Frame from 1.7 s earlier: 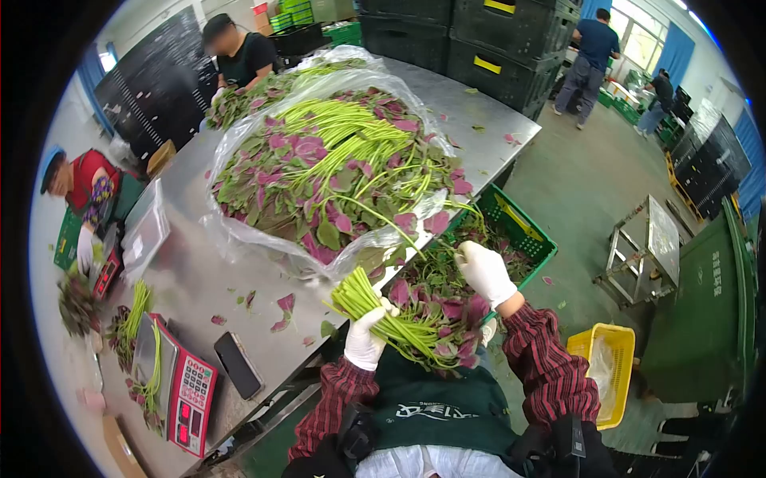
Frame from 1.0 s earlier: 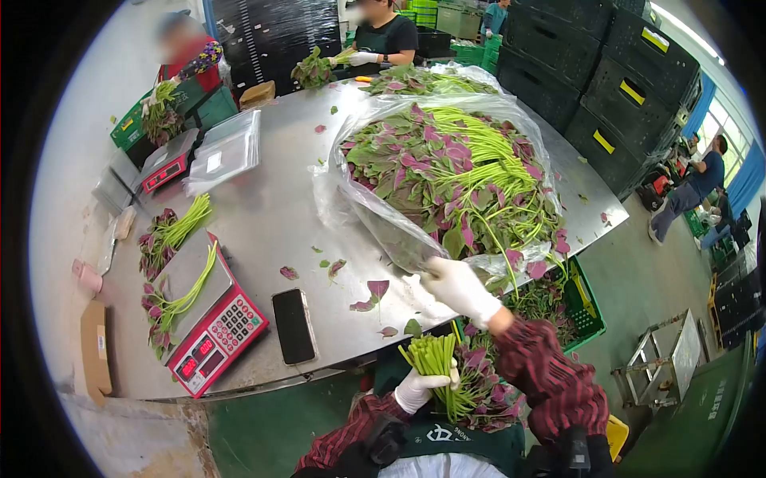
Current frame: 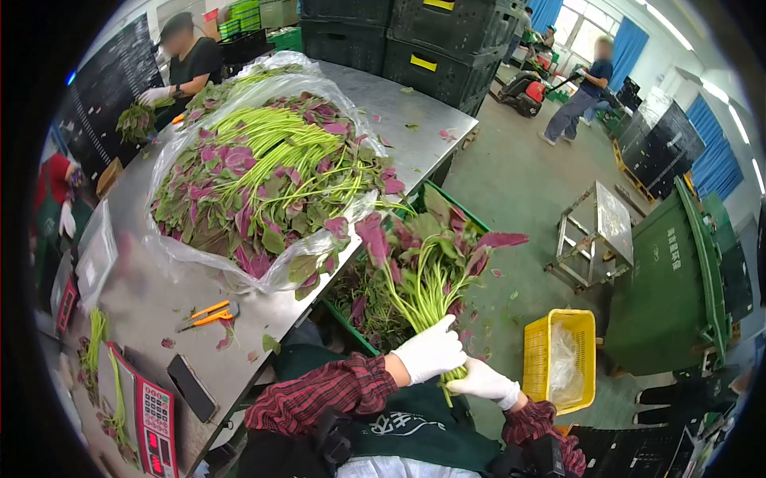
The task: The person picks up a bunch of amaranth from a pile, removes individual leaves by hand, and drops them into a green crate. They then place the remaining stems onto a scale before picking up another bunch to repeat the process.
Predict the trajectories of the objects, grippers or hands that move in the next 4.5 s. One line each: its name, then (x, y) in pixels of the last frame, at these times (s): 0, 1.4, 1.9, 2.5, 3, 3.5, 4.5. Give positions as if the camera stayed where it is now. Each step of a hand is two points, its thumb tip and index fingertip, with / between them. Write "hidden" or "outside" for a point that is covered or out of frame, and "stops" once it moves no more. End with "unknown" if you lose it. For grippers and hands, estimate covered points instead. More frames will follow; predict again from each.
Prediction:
bunch of amaranth: (429, 284) (423, 276) (400, 277) (411, 276) (412, 263) (407, 272) (398, 279)
left hand: (449, 359)/(451, 357) (439, 348)/(447, 319) (414, 338)/(415, 328) (409, 346)/(405, 332) (403, 351)/(396, 332) stops
right hand: (443, 387)/(443, 361) (411, 362)/(408, 341) (415, 348)/(421, 355) (453, 281)/(454, 281) (425, 284)/(426, 271) (417, 298)/(434, 300) (477, 268)/(479, 267)

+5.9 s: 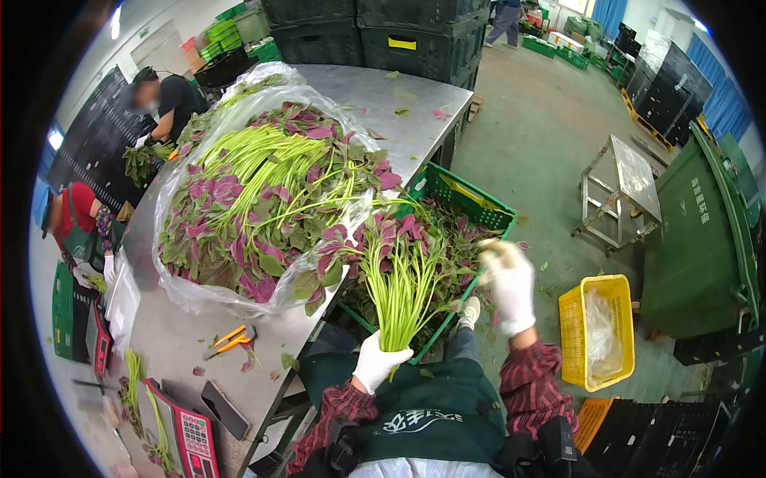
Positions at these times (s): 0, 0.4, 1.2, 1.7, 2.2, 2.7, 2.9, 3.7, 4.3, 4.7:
bunch of amaranth: (399, 284) (407, 274) (418, 275) (415, 274) (413, 292) (404, 284) (395, 284) (399, 279) (450, 263) (457, 270)
left hand: (412, 354)/(407, 337) (405, 352)/(396, 332) (403, 351)/(394, 336) (397, 347)/(391, 339) (406, 357)/(401, 341) (409, 351)/(404, 339) (407, 347)/(406, 339) (412, 352)/(412, 334) (420, 333)/(415, 310) (397, 312)/(410, 320)
right hand: (486, 257)/(485, 249) (427, 301)/(429, 297) (418, 299)/(425, 296) (411, 303)/(433, 308) (474, 256)/(481, 277) (474, 263)/(468, 270) (481, 278)/(474, 295) (407, 338)/(411, 333) (425, 301)/(415, 301) (441, 311)/(428, 305)

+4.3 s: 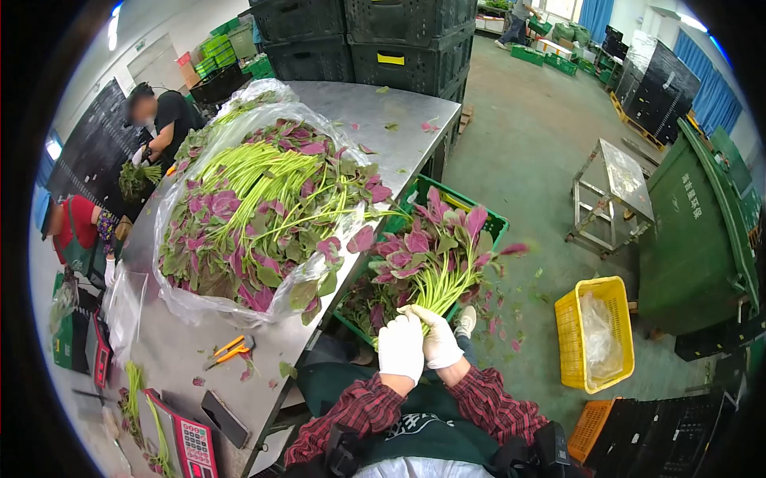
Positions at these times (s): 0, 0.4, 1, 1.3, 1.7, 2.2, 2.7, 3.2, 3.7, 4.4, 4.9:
bunch of amaranth: (439, 270) (446, 276) (420, 287) (413, 295) (414, 294) (411, 294) (412, 291) (406, 289) (389, 296) (390, 293) (382, 302)
left hand: (413, 338)/(406, 316) (389, 318)/(402, 326) (424, 360)/(438, 360) (423, 363)/(427, 354) (430, 371)/(435, 356) (426, 371)/(430, 356) (419, 371)/(422, 353) (410, 371)/(416, 352) (401, 373)/(405, 354) (400, 374)/(402, 356) (391, 376)/(396, 359)
right hand: (416, 307)/(407, 307) (431, 316)/(420, 311) (417, 344)/(397, 335) (420, 320)/(415, 311) (429, 320)/(417, 313) (434, 314)/(422, 311) (431, 313)/(428, 305) (431, 306)/(427, 306) (411, 306)/(421, 280) (422, 280)/(433, 246) (473, 239)/(489, 206)

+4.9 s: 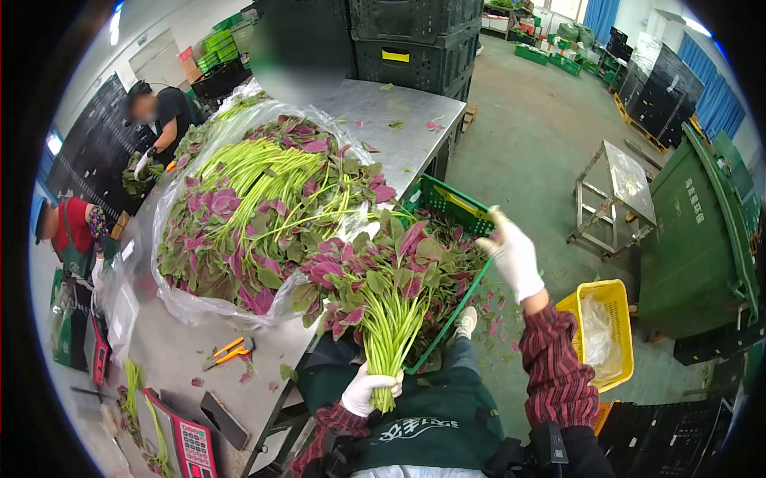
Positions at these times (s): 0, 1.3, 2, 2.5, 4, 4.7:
right hand: (480, 243)/(496, 210) (448, 252)/(446, 237) (480, 237)/(485, 222) (450, 291)/(459, 286) (448, 266)/(447, 262) (398, 320)/(406, 310)

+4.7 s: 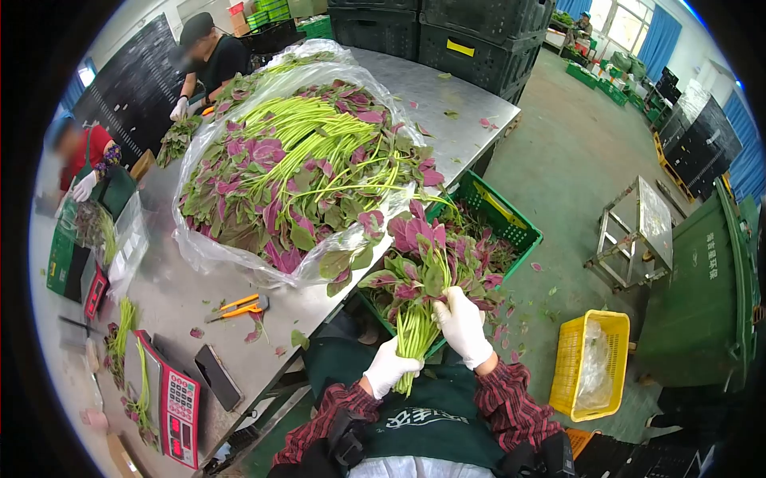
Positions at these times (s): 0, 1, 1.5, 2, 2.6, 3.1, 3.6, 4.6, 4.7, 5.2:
left hand: (422, 365)/(423, 345) (424, 355)/(423, 333) (421, 354)/(418, 335) (423, 357)/(421, 338) (424, 355)/(420, 337) (426, 358)/(422, 338) (425, 359)/(423, 340) (428, 351)/(427, 335) (427, 354)/(426, 339) (422, 355)/(420, 338)
right hand: (432, 305)/(440, 297) (446, 308)/(443, 313) (489, 288)/(487, 291) (443, 292)/(464, 287) (463, 296)/(464, 307) (431, 304)/(439, 312) (505, 250)/(504, 251) (485, 286)/(481, 301) (516, 261)/(513, 273) (465, 280)/(465, 270)

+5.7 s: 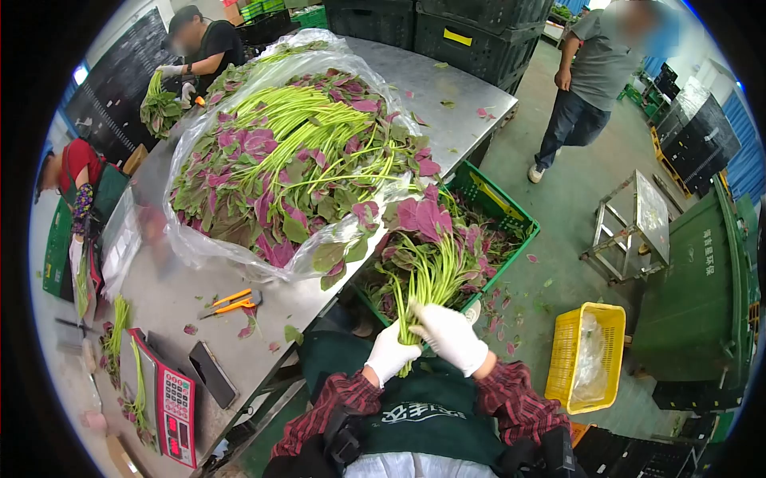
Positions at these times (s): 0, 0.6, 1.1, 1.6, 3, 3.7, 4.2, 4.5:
bunch of amaranth: (431, 275) (437, 276) (447, 283) (438, 288) (430, 274) (430, 276) (432, 266) (418, 270)
left hand: (420, 347)/(419, 320) (414, 346)/(412, 318) (418, 346)/(408, 331) (420, 350)/(419, 331) (416, 348)/(413, 326) stops
right hand: (418, 326)/(417, 306) (469, 292)/(475, 305) (401, 316)/(413, 321) (520, 236)/(521, 259) (445, 278)/(444, 284) (461, 274)/(459, 276) (425, 296)/(426, 281) (445, 287)/(440, 282)

